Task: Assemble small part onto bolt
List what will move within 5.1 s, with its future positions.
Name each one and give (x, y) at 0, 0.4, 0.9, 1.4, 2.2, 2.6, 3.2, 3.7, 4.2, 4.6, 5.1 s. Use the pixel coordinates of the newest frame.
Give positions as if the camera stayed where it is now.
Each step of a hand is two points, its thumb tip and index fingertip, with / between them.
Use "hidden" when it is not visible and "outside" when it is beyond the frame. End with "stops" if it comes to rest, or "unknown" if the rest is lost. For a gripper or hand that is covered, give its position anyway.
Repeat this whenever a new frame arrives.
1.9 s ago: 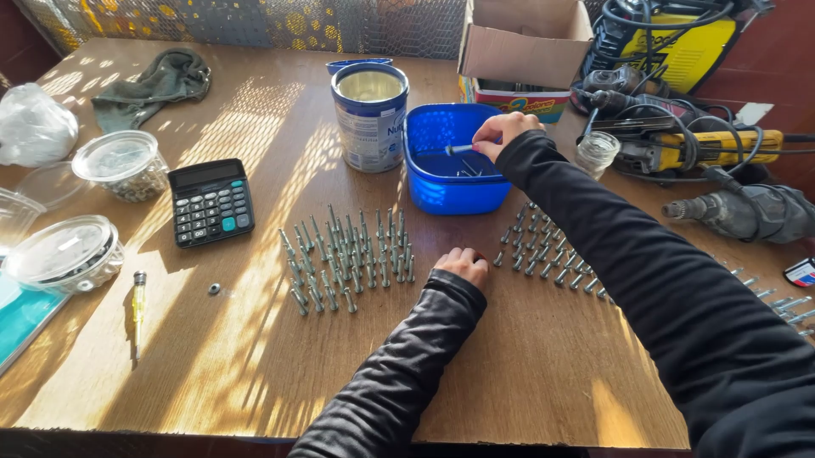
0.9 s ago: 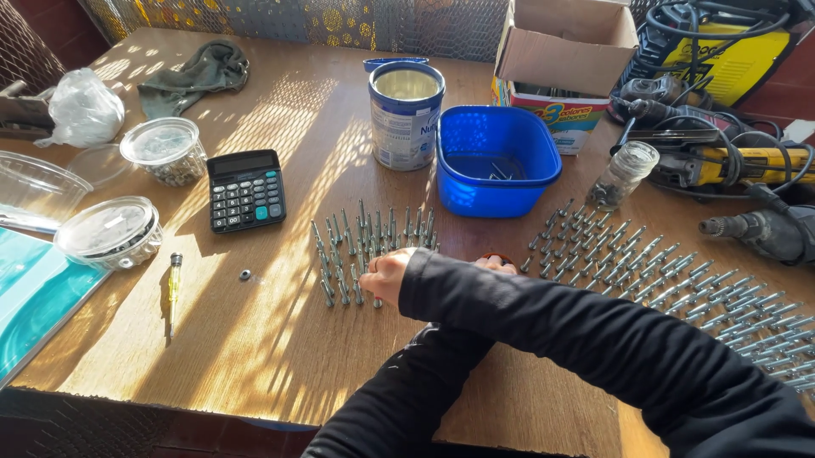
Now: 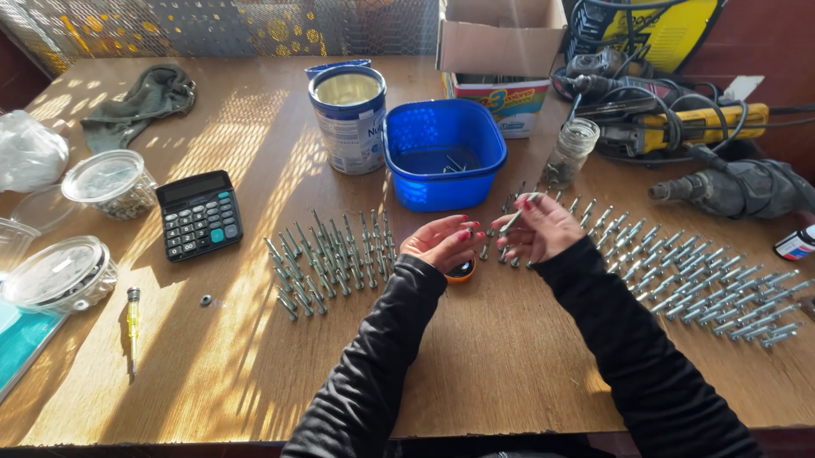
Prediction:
long silver hex bolt: (516, 216) (488, 222) (484, 225) (488, 229) (491, 227) (489, 231) (494, 224) (498, 225) (498, 230) (494, 224) (498, 234)
small metal nut: (472, 230) (459, 217) (462, 220) (469, 225) (471, 223) (471, 229) (472, 226) (475, 229) (477, 231) (473, 227) (479, 235)
left hand: (466, 233)/(462, 215) (451, 222)/(447, 208) (460, 225)/(455, 209) (468, 228)/(458, 209) (472, 225)/(468, 216) (476, 235)/(469, 221) (479, 236)/(471, 215) (482, 239)/(473, 219) (487, 242)/(480, 220) (477, 238)/(470, 218) (488, 246)/(481, 224)
right hand: (525, 201)/(517, 203) (493, 234)/(496, 220) (505, 231)/(503, 223) (504, 231)/(501, 227) (509, 233)/(514, 233) (506, 237)/(512, 234) (515, 224)/(506, 215) (516, 223)/(512, 212) (525, 219)/(515, 233) (514, 222)/(510, 217) (524, 214)/(519, 258)

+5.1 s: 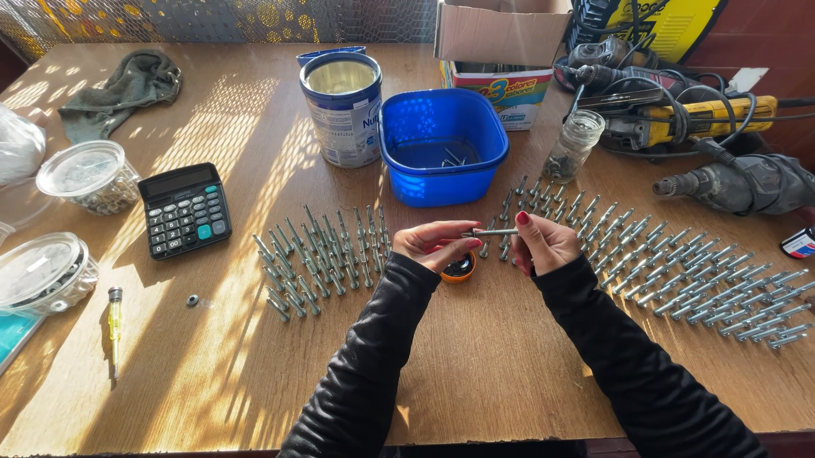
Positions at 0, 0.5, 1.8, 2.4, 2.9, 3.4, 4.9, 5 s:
right hand: (519, 212)/(514, 256) (513, 218)/(503, 229) (504, 228)/(504, 210) (509, 222)/(499, 220) (515, 220)/(504, 239) (504, 225)/(500, 217) (507, 223)/(501, 223) (512, 220)/(502, 232)

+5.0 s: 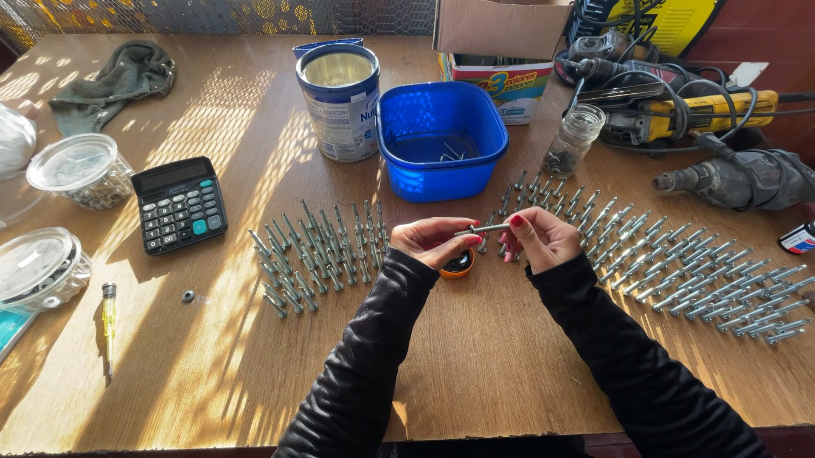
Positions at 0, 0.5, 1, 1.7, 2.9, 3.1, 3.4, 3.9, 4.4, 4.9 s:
right hand: (513, 215)/(503, 227) (503, 222)/(502, 214) (498, 228)/(500, 208) (504, 221)/(496, 214) (512, 218)/(503, 242) (502, 223)/(497, 215) (503, 223)/(498, 222) (503, 227)/(499, 216) (508, 221)/(499, 238) (500, 225)/(497, 218)

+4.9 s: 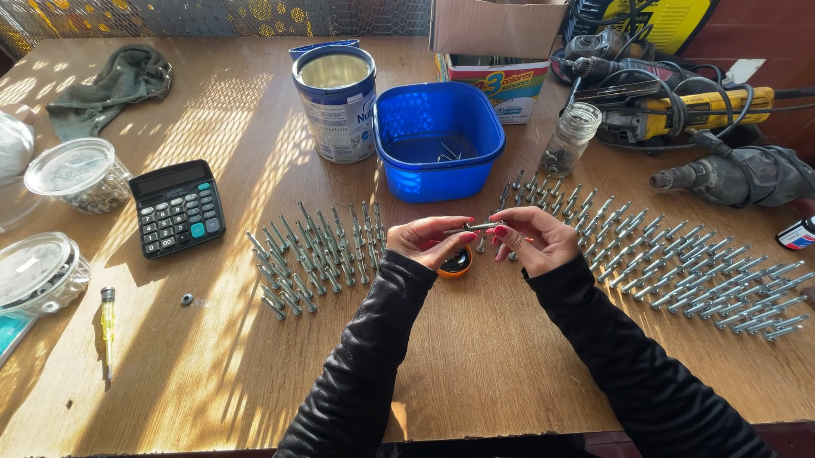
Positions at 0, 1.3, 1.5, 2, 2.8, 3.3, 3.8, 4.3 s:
right hand: (498, 224)/(495, 217) (496, 224)/(492, 214) (495, 227)/(494, 218) (501, 222)/(493, 234) (491, 230)/(492, 217) (506, 222)/(499, 248) (495, 227)/(492, 229) (491, 232)/(494, 215)

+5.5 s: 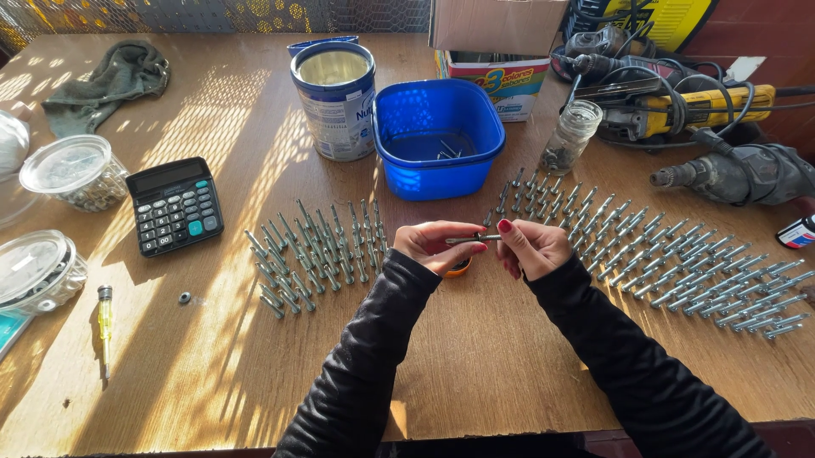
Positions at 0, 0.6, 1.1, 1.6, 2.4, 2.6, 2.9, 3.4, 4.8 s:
long silver hex bolt: (474, 238) (472, 231) (472, 227) (474, 238) (466, 222) (478, 228) stops
small metal nut: (478, 238) (473, 231) (470, 227) (480, 237) (467, 223) (479, 232) stops
left hand: (490, 247)/(481, 225) (484, 241)/(477, 220) (480, 236)/(471, 217) (488, 247)/(480, 223) (466, 224)/(465, 208) (484, 236)/(484, 220) stops
right hand: (503, 221)/(499, 258) (494, 228)/(494, 228) (491, 230)/(491, 218) (503, 220)/(498, 251) (484, 233)/(473, 230) (483, 243)/(464, 237) (478, 248)/(472, 245) (476, 249)/(467, 242) (477, 247)/(468, 237)

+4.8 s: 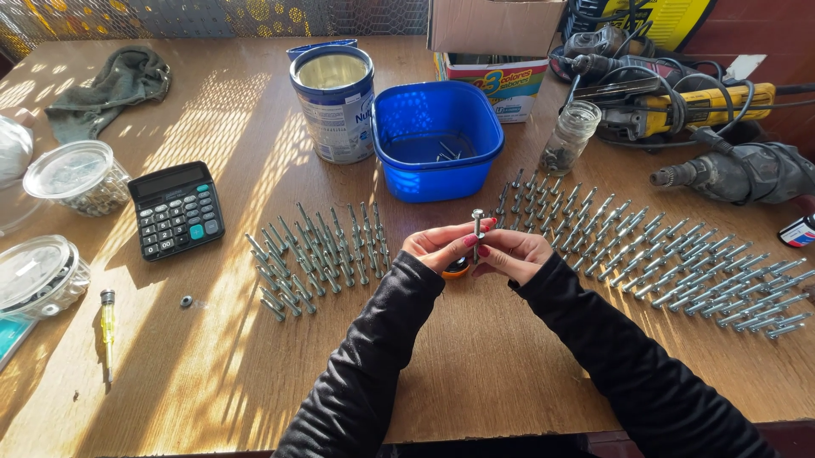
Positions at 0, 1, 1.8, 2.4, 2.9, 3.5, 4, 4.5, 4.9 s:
right hand: (478, 248)/(468, 238) (472, 249)/(469, 241) (470, 253)/(468, 241) (472, 249)/(464, 236) (468, 266)/(474, 243) (470, 263)/(476, 245) (472, 253)/(466, 243) (466, 261)/(472, 248) (468, 259)/(468, 248)

